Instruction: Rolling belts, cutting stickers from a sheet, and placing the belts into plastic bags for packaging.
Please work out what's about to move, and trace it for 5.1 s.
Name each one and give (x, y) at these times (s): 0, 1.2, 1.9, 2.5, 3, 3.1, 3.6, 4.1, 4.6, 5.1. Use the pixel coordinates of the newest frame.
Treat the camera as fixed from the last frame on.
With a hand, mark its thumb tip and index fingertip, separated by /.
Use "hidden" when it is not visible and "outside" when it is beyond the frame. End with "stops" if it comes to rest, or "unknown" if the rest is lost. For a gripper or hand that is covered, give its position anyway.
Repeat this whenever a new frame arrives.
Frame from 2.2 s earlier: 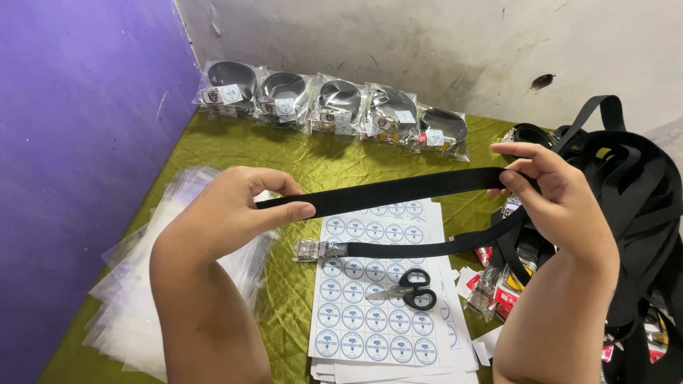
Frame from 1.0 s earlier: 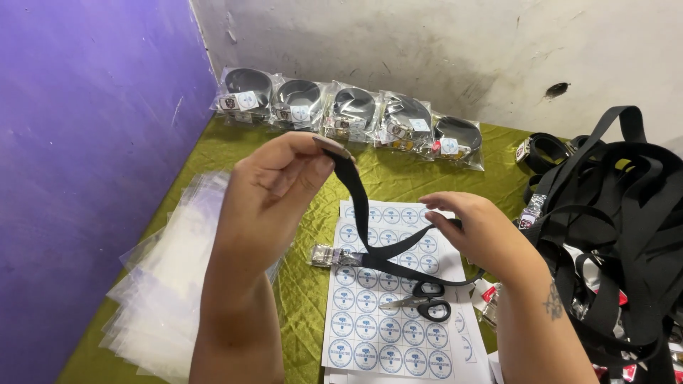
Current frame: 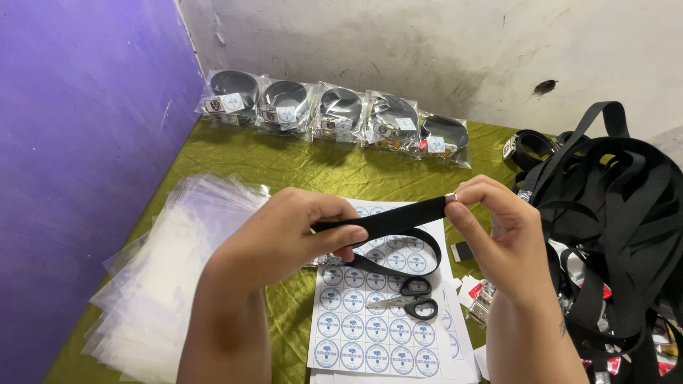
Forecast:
black webbing belt with metal buckle: (393, 221) (391, 241) (389, 233) (373, 239) (391, 253) (391, 248) (400, 237) (394, 241) (404, 265) (426, 239)
left hand: (364, 234)/(355, 247) (362, 242)/(349, 258) (329, 237)/(328, 249) (344, 240)/(344, 250) (387, 256)/(376, 268) (380, 255)/(373, 263) (366, 252)/(363, 260) (361, 258)/(358, 259) (401, 274)/(389, 269) (372, 275)/(359, 272)
right hand: (450, 206)/(451, 213) (436, 234)/(417, 225) (495, 219)/(473, 212) (455, 215)/(435, 211) (403, 249)/(390, 243) (415, 240)/(405, 237) (488, 192)/(473, 201) (478, 183)/(459, 190) (418, 259)/(400, 239) (511, 194)/(505, 185)

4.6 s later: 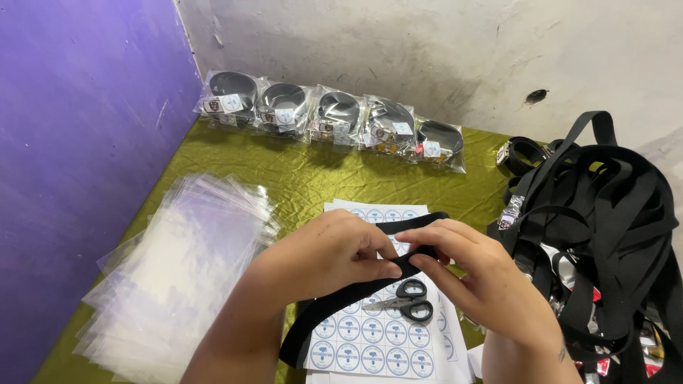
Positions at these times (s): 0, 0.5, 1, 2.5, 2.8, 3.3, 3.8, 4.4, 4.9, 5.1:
black webbing belt with metal buckle: (403, 266) (425, 240) (417, 221) (432, 214) (445, 210) (398, 236) (399, 222) (399, 248) (385, 212) (388, 248)
left hand: (400, 274)/(388, 270) (372, 276)/(359, 272) (347, 252)/(344, 260) (372, 245)/(366, 250) (377, 234)/(379, 230) (398, 239)/(393, 238) (334, 215)/(337, 221) (392, 238)/(381, 245) (328, 185)/(329, 195) (394, 224)/(395, 221)
right hand: (417, 260)/(400, 240) (507, 198)/(502, 189) (503, 177)/(492, 173) (524, 166)/(515, 170) (540, 166)/(530, 171) (401, 227)/(398, 230) (465, 225)/(469, 236) (415, 254)/(423, 257) (469, 225)/(468, 229) (433, 240)/(434, 237)

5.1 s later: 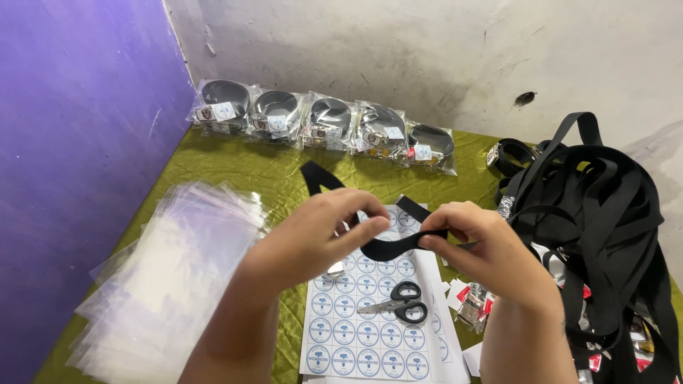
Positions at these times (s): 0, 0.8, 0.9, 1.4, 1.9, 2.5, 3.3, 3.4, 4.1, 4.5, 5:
black webbing belt with metal buckle: (379, 250) (359, 210) (355, 210) (309, 209) (332, 220) (323, 209) (324, 230) (325, 233) (326, 240) (330, 238) (335, 245)
left hand: (384, 226)/(385, 223) (303, 199)/(307, 202) (302, 199)/(306, 202) (385, 240)/(378, 249) (367, 253)/(367, 250) (381, 247)/(380, 243) (360, 278)/(369, 273) (359, 277)/(368, 272) (353, 284)/(364, 275) (344, 277)/(348, 258) (355, 277)/(359, 259)
right hand: (424, 241)/(424, 238) (476, 215)/(474, 215) (476, 215)/(474, 217) (416, 250)/(412, 244) (439, 215)/(429, 210) (398, 241)/(398, 233) (395, 228)/(392, 229) (388, 226)/(388, 226) (377, 263)/(374, 247) (391, 273)/(379, 272) (381, 280)/(372, 274)

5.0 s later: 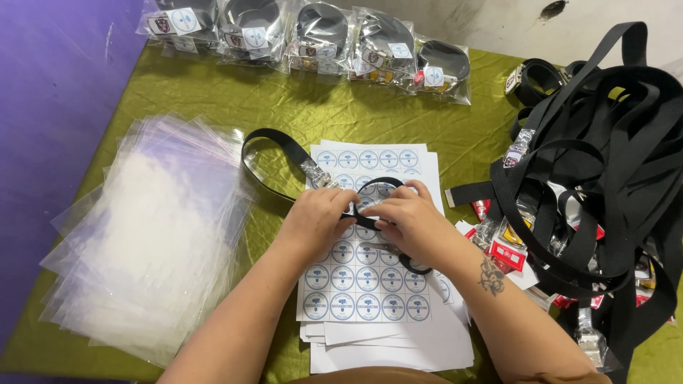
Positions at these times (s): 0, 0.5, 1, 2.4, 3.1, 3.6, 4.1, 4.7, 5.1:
black webbing belt with metal buckle: (329, 187) (357, 196) (370, 195) (371, 181) (376, 183) (369, 189) (374, 194) stops
left hand: (351, 221)/(355, 203) (340, 212)/(344, 203) (336, 209)/(338, 200) (319, 193)/(326, 170) (341, 210)/(345, 192) (323, 197)/(323, 190) (346, 226)/(347, 212) (304, 185)/(305, 185) (279, 178)/(286, 177)
right hand: (379, 224)/(370, 217) (377, 217)/(374, 204) (374, 224)/(375, 202) (374, 218)/(363, 214) (357, 225)/(356, 201) (373, 229)/(363, 219) (380, 241)/(380, 217) (386, 232)/(378, 225) (403, 217)/(396, 217)

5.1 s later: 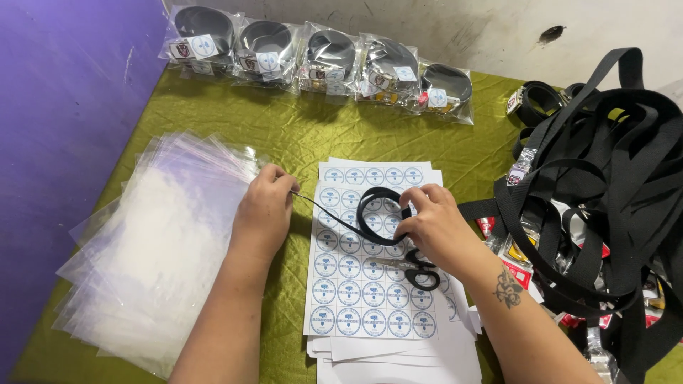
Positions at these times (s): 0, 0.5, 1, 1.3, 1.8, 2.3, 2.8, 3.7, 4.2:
black webbing belt with metal buckle: (379, 215) (374, 233) (376, 228) (378, 214) (369, 216) (371, 208) (384, 194) (386, 192) (402, 183)
clear plastic bag: hidden hidden hidden hidden hidden hidden hidden (178, 236) (298, 203)
left hand: (288, 194)/(295, 194) (332, 217)/(343, 209) (354, 231)/(363, 224) (342, 222)/(348, 215) (332, 218)/(349, 199) (348, 228)/(352, 211) (328, 200)/(325, 163) (201, 192)/(191, 173) (330, 213)/(346, 183)
right hand: (409, 233)/(402, 234) (391, 235)/(397, 238) (375, 223)/(375, 217) (366, 240)/(371, 234) (393, 233)/(384, 233) (377, 236)/(379, 216) (395, 219)/(395, 212) (381, 214)/(379, 200) (395, 202)/(395, 192)

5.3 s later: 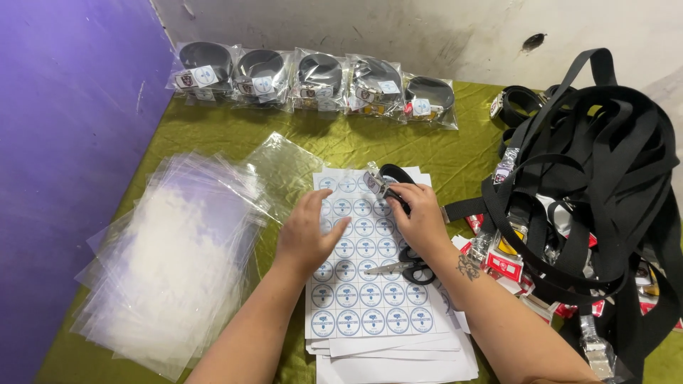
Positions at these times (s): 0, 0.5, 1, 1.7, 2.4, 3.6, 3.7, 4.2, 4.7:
black webbing belt with metal buckle: (392, 185) (390, 183) (392, 177) (369, 190) (359, 188) (343, 206) (336, 202) stops
clear plastic bag: (293, 181) (292, 179) (302, 168) (315, 163) (327, 161) (335, 197) stops
left hand: (346, 222)/(332, 194) (318, 213)/(331, 198) (318, 209)/(327, 182) (323, 208)/(342, 178) (369, 236)/(395, 212) (310, 195)/(336, 192) (303, 192)/(327, 190) (307, 195)/(330, 190) (310, 196)/(332, 186)
right hand: (389, 200)/(389, 189) (388, 199)/(387, 189) (391, 199)/(387, 187) (372, 208)/(371, 197) (370, 216)/(368, 200) (341, 242)/(343, 208) (346, 238)/(348, 207) (346, 236)/(339, 226) (348, 233)/(339, 226)

